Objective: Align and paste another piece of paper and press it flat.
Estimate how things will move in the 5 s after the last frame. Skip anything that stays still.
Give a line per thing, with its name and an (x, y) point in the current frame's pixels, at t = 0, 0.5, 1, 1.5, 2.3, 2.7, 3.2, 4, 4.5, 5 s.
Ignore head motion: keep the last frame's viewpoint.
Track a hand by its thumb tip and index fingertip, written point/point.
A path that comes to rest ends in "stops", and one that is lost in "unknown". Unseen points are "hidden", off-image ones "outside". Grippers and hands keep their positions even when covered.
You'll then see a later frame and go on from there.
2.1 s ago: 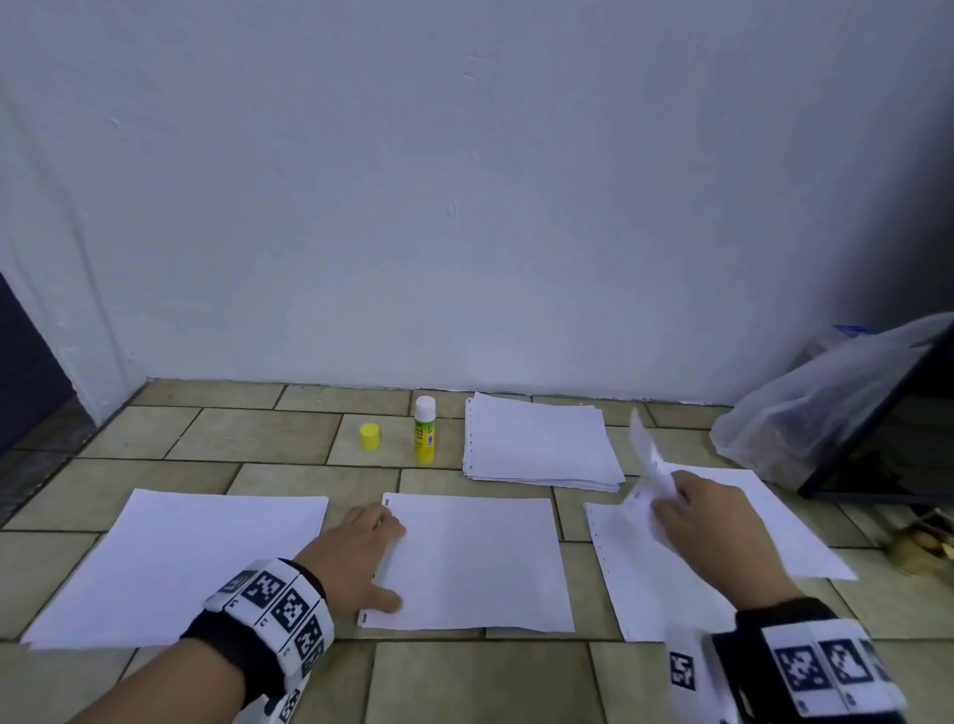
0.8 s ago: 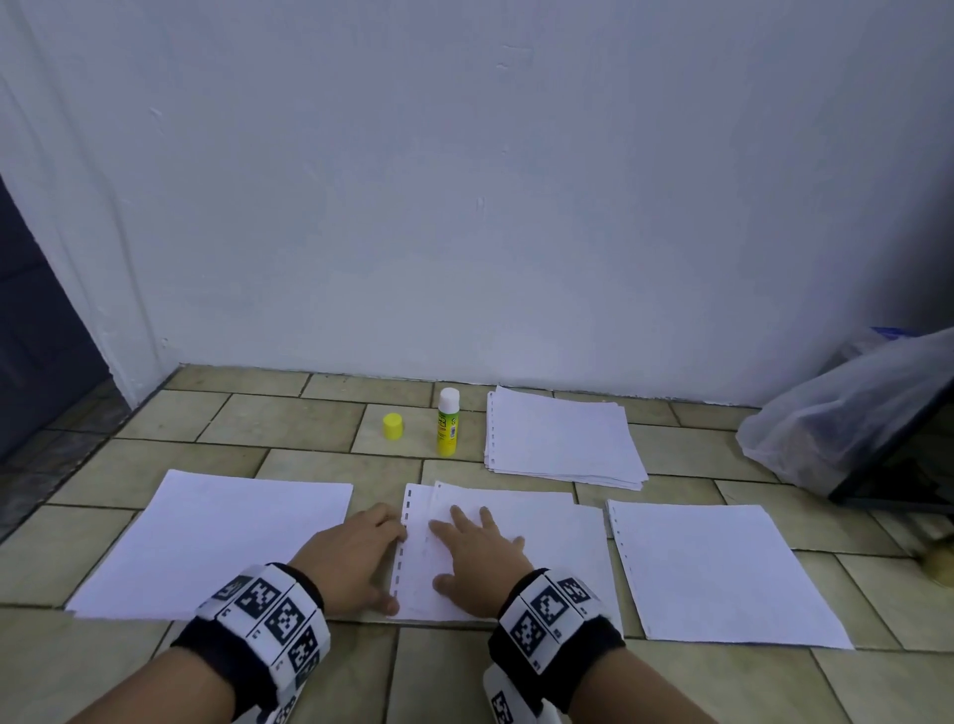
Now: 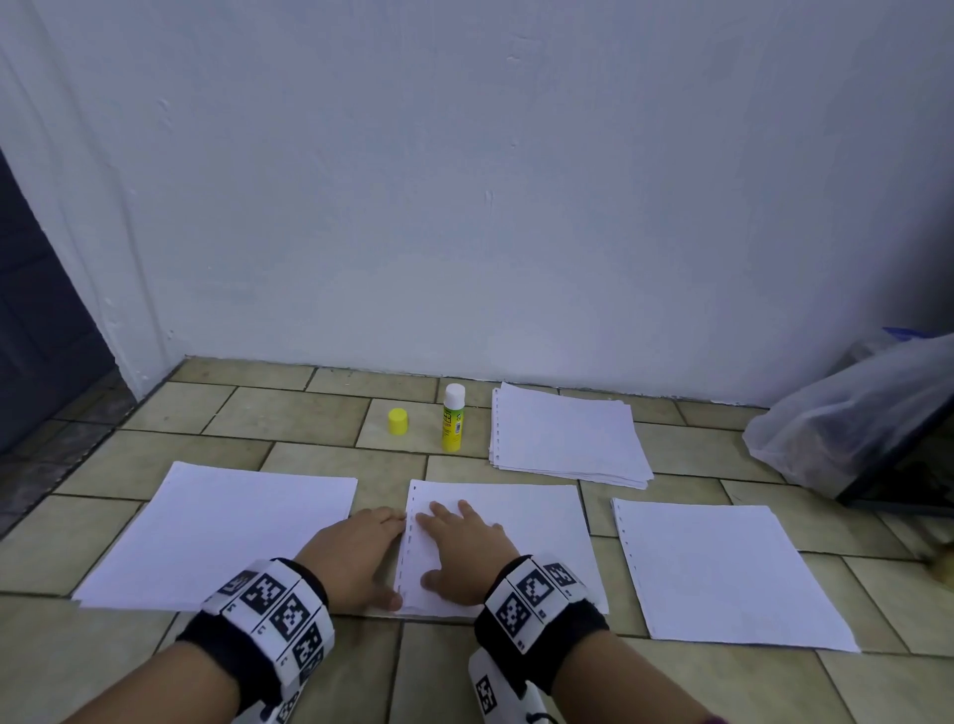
white perforated paper sheet: (501, 546) (500, 548) (499, 549) (498, 549) (491, 554) (491, 554) (476, 598) (487, 584) (493, 569) (480, 565)
left hand: (412, 590)/(419, 503) (400, 612)/(412, 509) (400, 612)/(411, 507) (421, 590)/(411, 517) (402, 579)/(413, 490) (417, 579)/(402, 500) (456, 569)/(456, 532) (441, 574)/(428, 497) (445, 583)/(432, 517) (443, 583)/(414, 496)
right hand: (423, 573)/(418, 507) (420, 575)/(418, 507) (417, 577)/(417, 525) (414, 583)/(418, 526) (482, 552)/(490, 495) (531, 556)/(551, 497) (486, 555)/(483, 518) (487, 546)/(503, 485) (443, 568)/(439, 510) (501, 545)/(500, 496)

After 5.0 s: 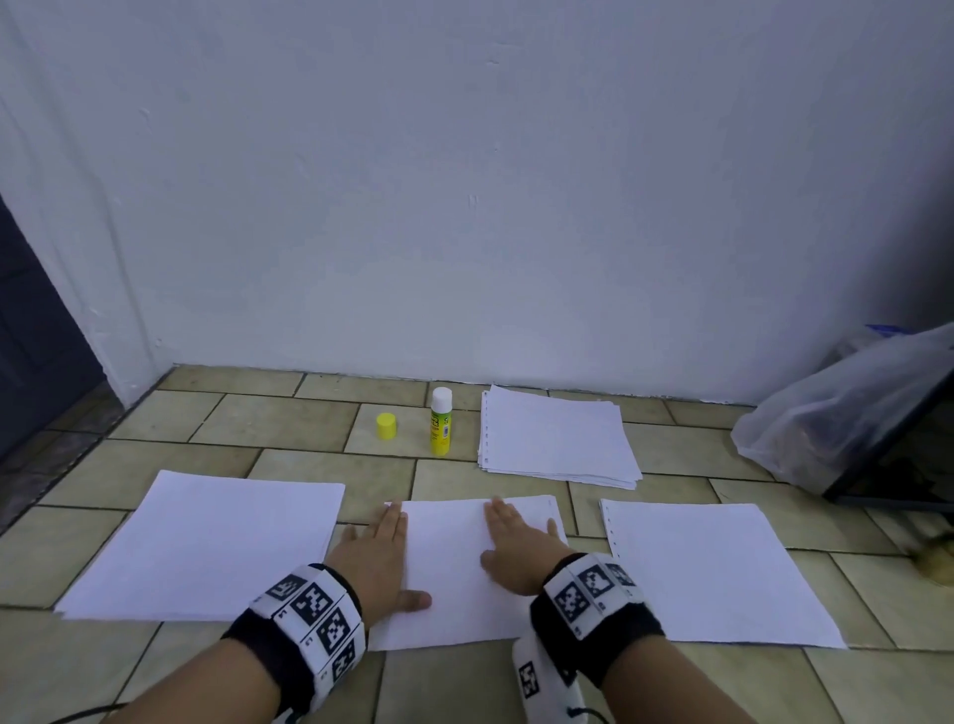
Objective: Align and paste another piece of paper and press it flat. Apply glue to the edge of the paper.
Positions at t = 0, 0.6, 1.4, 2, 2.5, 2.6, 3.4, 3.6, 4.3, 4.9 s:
white perforated paper sheet: (468, 569) (482, 587) (478, 583) (464, 574) (472, 569) (472, 569) (483, 546) (490, 536) (557, 413) (547, 432)
left hand: (431, 588)/(401, 500) (452, 586)/(456, 534) (447, 597)/(430, 506) (415, 584)/(440, 511) (417, 607)/(402, 504) (419, 606)/(403, 504) (408, 628)/(403, 503) (421, 639)/(400, 502) (412, 615)/(405, 496) (409, 621)/(404, 500)
right hand: (489, 548)/(488, 499) (501, 548)/(502, 516) (495, 550)/(498, 495) (487, 571)/(445, 524) (519, 607)/(552, 490) (518, 609)/(547, 487) (538, 575)/(532, 556) (555, 559)/(548, 546) (611, 435)/(599, 423) (597, 456)/(590, 449)

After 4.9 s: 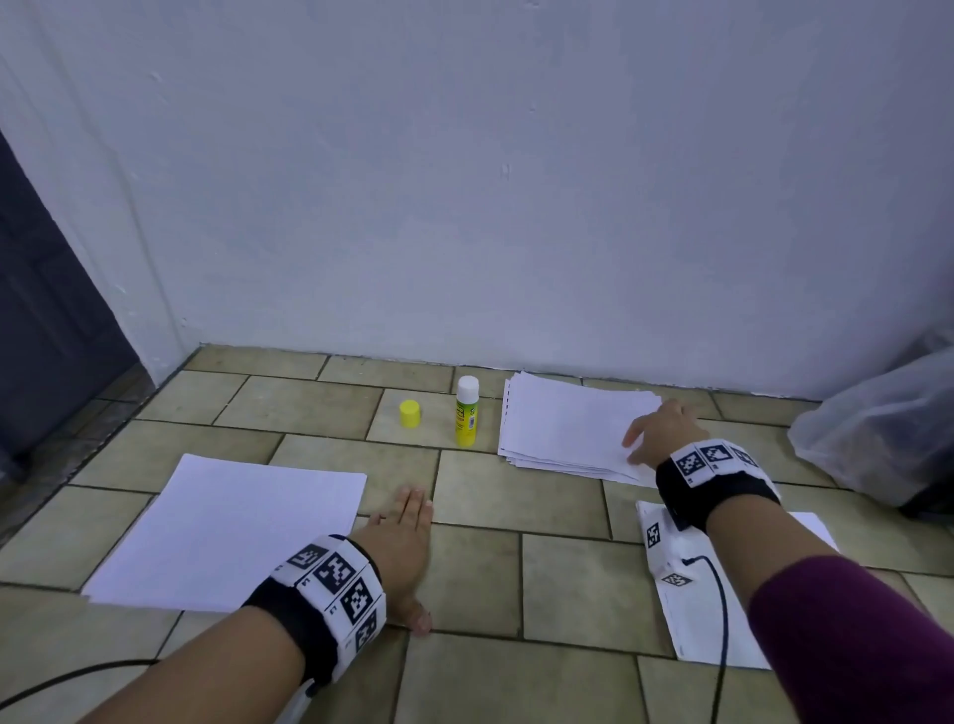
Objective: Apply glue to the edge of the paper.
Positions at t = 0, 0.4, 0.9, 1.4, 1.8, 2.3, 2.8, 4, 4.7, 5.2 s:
yellow glue stick: (467, 411) (467, 411) (467, 411) (467, 411) (467, 411) (467, 411) (467, 411) (521, 423) (552, 461) (589, 552)
white perforated paper sheet: (580, 425) (595, 437) stops
white perforated paper sheet: (237, 533) (237, 533) (237, 533) (229, 526) (385, 530) (445, 545) (474, 551) stops
left hand: (430, 621)/(427, 493) (431, 618)/(425, 491) (424, 594)/(427, 493) (310, 567)/(298, 525) (467, 546)/(469, 514) (462, 569)/(510, 532) (461, 573)/(501, 531) (458, 597)/(496, 535) (477, 608)/(508, 518) (470, 593)/(503, 519)
right hand: (635, 453)/(627, 444) (647, 482)/(639, 419) (680, 627)/(666, 509) (682, 627)/(676, 518) (679, 626)/(659, 544) (682, 630)/(654, 548) (678, 602)/(666, 560) (518, 426)/(527, 417) (542, 467)/(544, 450) (577, 558)/(571, 536)

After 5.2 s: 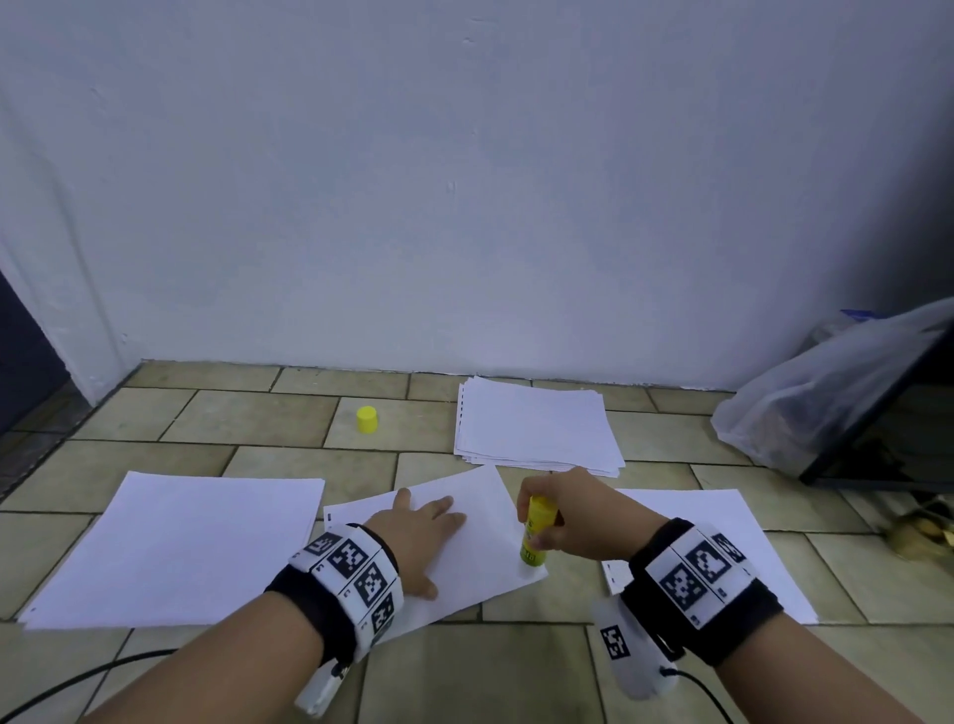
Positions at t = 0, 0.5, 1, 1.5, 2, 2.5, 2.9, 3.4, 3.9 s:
yellow glue stick: (538, 531) (549, 465) (487, 449) (501, 496) (552, 566) (535, 469) (495, 468) (531, 528) (536, 495)
white perforated paper sheet: (437, 548) (434, 573) (443, 574) (451, 574) (454, 583) (440, 572) (426, 575) (432, 571) (429, 589)
left hand: (430, 585)/(461, 514) (427, 588)/(433, 527) (442, 576)/(432, 518) (443, 572)/(440, 505) (404, 564)/(440, 517) (429, 602)/(439, 528) (433, 603)/(455, 520) (429, 600)/(454, 523) (440, 601)/(434, 535)
right hand: (529, 540)/(522, 519) (546, 465)/(554, 451) (480, 454)/(482, 437) (497, 499)/(488, 479) (547, 569)/(531, 542) (525, 470)/(533, 457) (489, 467)/(494, 448) (525, 532)/(519, 510) (527, 497)/(543, 485)

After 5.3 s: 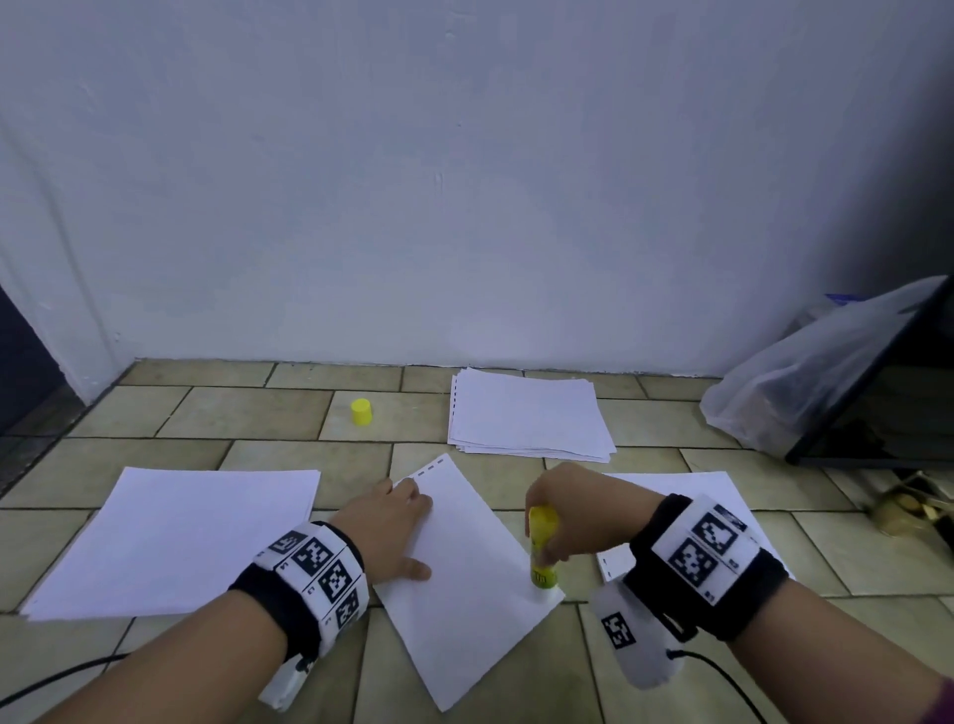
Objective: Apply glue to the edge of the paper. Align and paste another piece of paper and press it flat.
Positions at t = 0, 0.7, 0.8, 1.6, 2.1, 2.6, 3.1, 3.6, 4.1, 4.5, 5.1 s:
yellow glue stick: (543, 548) (434, 416) (421, 415) (402, 419) stops
white perforated paper sheet: (453, 567) (448, 525) (451, 530) (451, 530) (451, 530) (451, 530) (451, 530) hidden hidden hidden hidden
white perforated paper sheet: (686, 500) (686, 500) (686, 500) (686, 500) (671, 525) (569, 515) (481, 531) (473, 533) stops
left hand: (431, 562)/(429, 502) (399, 557)/(394, 489) (399, 554)/(394, 485) (401, 559)/(396, 487) (408, 565)/(406, 491) (412, 577)/(420, 500) (405, 573)/(406, 519) (399, 578)/(391, 523) (398, 576)/(391, 522) (398, 577)/(389, 523) (350, 568)/(387, 519)
right hand: (542, 559)/(543, 536) (431, 428)/(437, 417) (419, 431)/(424, 413) (580, 505)/(598, 471) (626, 532)/(637, 519) (485, 489)/(490, 477) (410, 547)/(432, 519) (400, 556)/(420, 513) stops

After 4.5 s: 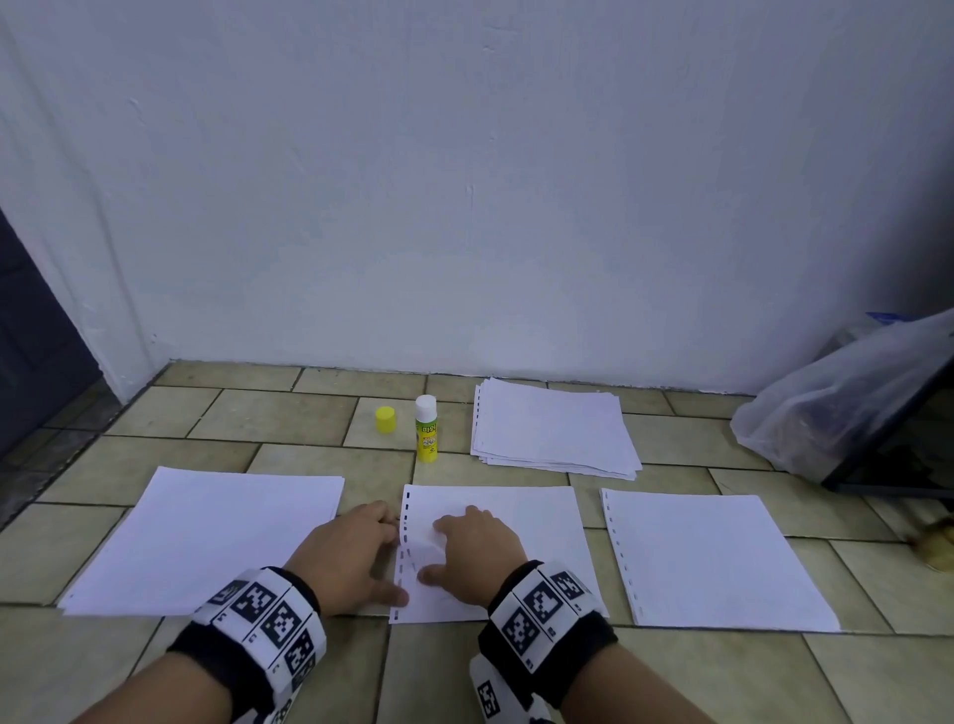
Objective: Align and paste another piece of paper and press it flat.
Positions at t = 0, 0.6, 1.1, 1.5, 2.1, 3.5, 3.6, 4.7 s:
white perforated paper sheet: (496, 551) (497, 551) (494, 553) (494, 553) (494, 553) (478, 581) (481, 580) (477, 558)
left hand: (420, 589)/(411, 534) (372, 578)/(409, 529) (415, 591)/(424, 491) (414, 593)/(421, 498) (411, 596)/(419, 497) (436, 585)/(423, 494) (437, 585)/(426, 492) (426, 593)/(417, 505)
right hand: (419, 570)/(443, 527) (421, 572)/(445, 528) (422, 579)/(444, 523) (419, 566)/(445, 511) (498, 578)/(538, 488) (478, 533)/(490, 480) (487, 549)/(503, 483) (483, 538)/(497, 484)

